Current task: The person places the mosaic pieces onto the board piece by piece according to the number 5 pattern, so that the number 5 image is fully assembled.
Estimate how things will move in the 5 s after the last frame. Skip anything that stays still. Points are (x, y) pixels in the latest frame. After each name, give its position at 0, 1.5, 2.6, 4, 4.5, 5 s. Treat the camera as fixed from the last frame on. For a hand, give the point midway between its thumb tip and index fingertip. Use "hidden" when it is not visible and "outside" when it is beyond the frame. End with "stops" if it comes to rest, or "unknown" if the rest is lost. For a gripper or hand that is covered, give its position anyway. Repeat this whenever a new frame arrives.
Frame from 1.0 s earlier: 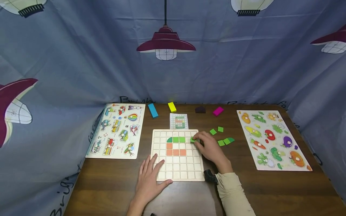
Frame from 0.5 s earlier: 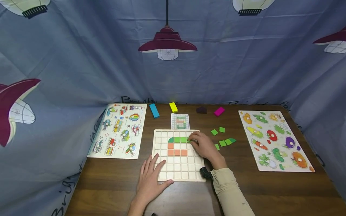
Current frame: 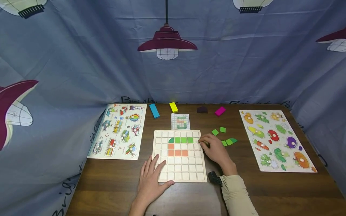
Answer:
yellow tile: hidden (207, 143) (191, 154) stops
green square tile: (218, 147) (218, 147) (218, 147) (219, 152) (218, 153) (195, 159)
right hand: (203, 143) (209, 142) (192, 155) (223, 154) (220, 153) (196, 160)

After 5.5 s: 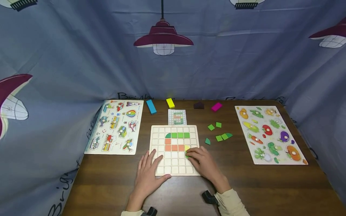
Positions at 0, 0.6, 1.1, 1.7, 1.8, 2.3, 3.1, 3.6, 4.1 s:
green square tile: (219, 138) (219, 138) (218, 138) (217, 144) (216, 145) (193, 159) (188, 161) stops
right hand: (190, 158) (190, 159) (222, 144) (222, 148) (221, 148) (198, 162) (192, 165) (194, 164) (212, 144)

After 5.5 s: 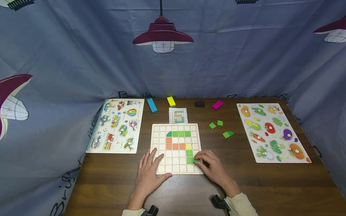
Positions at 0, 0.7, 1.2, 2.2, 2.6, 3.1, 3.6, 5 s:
dark green quarter-circle tile: (196, 161) (190, 167) stops
green square tile: (226, 134) (226, 134) (226, 134) (222, 139) (221, 141) (191, 162) (183, 169) (183, 169)
green square tile: (212, 125) (212, 125) (212, 125) (212, 125) (212, 125) (212, 125) (212, 125) (212, 133)
right hand: (199, 162) (192, 172) (192, 171) (226, 144) (225, 143) (196, 164) (186, 172) (217, 136)

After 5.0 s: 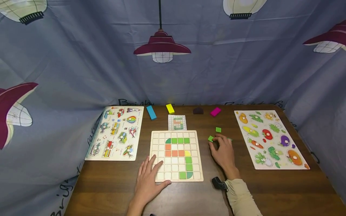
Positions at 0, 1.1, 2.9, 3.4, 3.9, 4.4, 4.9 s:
green square tile: (211, 139) (174, 177) stops
dark green quarter-circle tile: (230, 140) (230, 140) (228, 139) (228, 145) (226, 144) (224, 144) (223, 145)
right hand: (215, 142) (178, 180) (225, 147) (233, 143) (229, 143) (231, 144) (227, 145)

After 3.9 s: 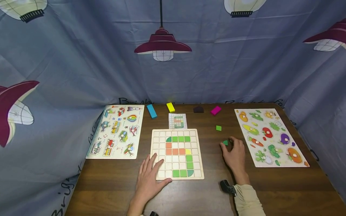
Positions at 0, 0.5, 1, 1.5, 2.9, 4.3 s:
dark green quarter-circle tile: (226, 143) (224, 143) (223, 144) (178, 168) (169, 173) (169, 173)
right hand: (230, 141) (231, 143) (227, 144) (181, 168) (189, 164) unknown

